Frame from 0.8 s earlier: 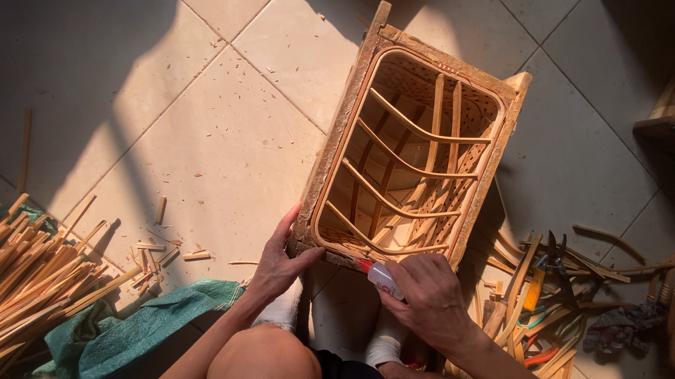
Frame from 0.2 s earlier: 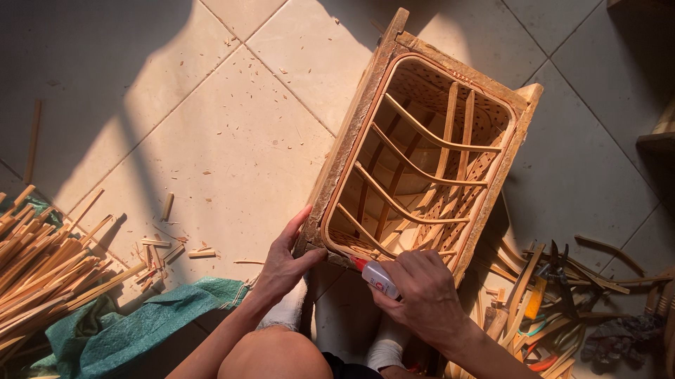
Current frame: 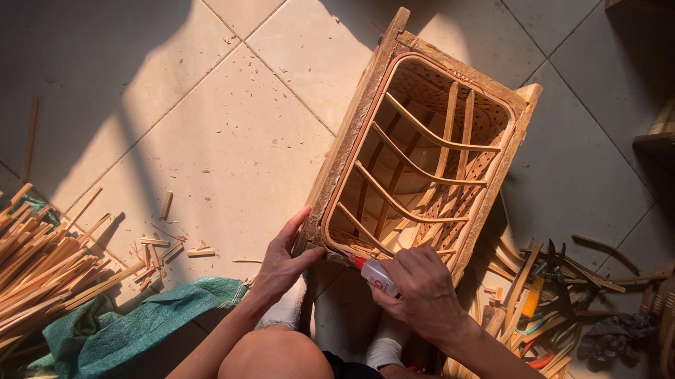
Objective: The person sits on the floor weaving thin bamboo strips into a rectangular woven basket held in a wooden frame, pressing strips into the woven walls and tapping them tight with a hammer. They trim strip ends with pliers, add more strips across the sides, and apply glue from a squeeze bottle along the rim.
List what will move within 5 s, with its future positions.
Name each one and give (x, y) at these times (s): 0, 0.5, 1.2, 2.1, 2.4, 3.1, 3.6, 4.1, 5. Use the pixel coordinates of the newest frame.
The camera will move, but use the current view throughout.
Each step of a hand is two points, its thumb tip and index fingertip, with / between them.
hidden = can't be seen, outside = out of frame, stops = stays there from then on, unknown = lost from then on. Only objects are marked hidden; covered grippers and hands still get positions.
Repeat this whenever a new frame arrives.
small white glue bottle with red cap: (377, 276) (360, 241) (391, 214) (356, 173) (361, 168) (379, 130) (400, 92) (426, 49) (444, 29)
woven bamboo basket in wooden frame: (420, 163) (422, 168) (422, 168) (419, 166) (419, 167) (416, 173) (413, 176) (409, 181) (404, 187)
left hand: (319, 248)/(307, 206) (335, 225)/(350, 205) (305, 227)/(310, 208) (322, 227)/(314, 202) (322, 229)/(314, 203) (319, 230)/(312, 205) (317, 233)/(307, 206) (315, 237)/(304, 210) (312, 244)/(301, 216)
right hand: (376, 287)/(383, 264) (356, 263)/(357, 237) (384, 233)/(385, 203) (368, 174)/(351, 154) (374, 160)/(362, 147) (393, 121)/(380, 111) (417, 85)/(399, 72) (446, 39)/(426, 28) (461, 22)/(454, 9)

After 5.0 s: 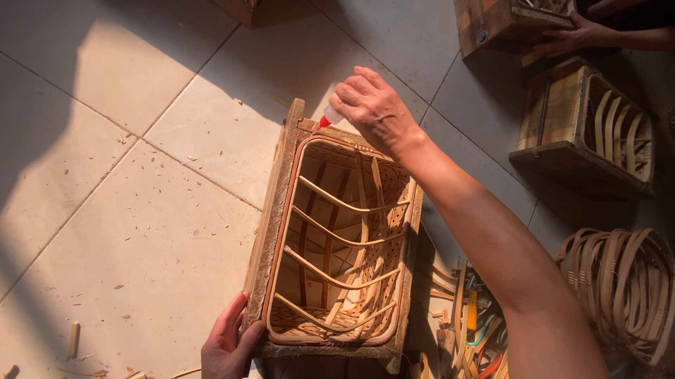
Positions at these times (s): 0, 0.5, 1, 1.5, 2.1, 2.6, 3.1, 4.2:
small white glue bottle with red cap: (334, 113) (366, 153) (367, 150) (380, 157) (398, 162) (418, 169) (439, 171) (414, 237)
woven bamboo basket in wooden frame: (337, 242) (334, 241) (334, 242) (332, 242) (332, 242) (330, 244) (330, 245) (319, 247)
left hand: (259, 325)/(243, 296) (255, 324)/(239, 297) (254, 324)/(240, 297) (251, 323)/(233, 297) (248, 322)/(225, 291) (244, 323)/(222, 291) (245, 324)/(222, 292) (228, 322)/(218, 297)
right hand: (347, 106)/(339, 97) (370, 167)/(374, 146) (373, 163)/(377, 147) (385, 171)/(388, 153) (405, 175)/(407, 157) (423, 180)/(427, 162) (441, 182)/(445, 165) (424, 233)/(408, 239)

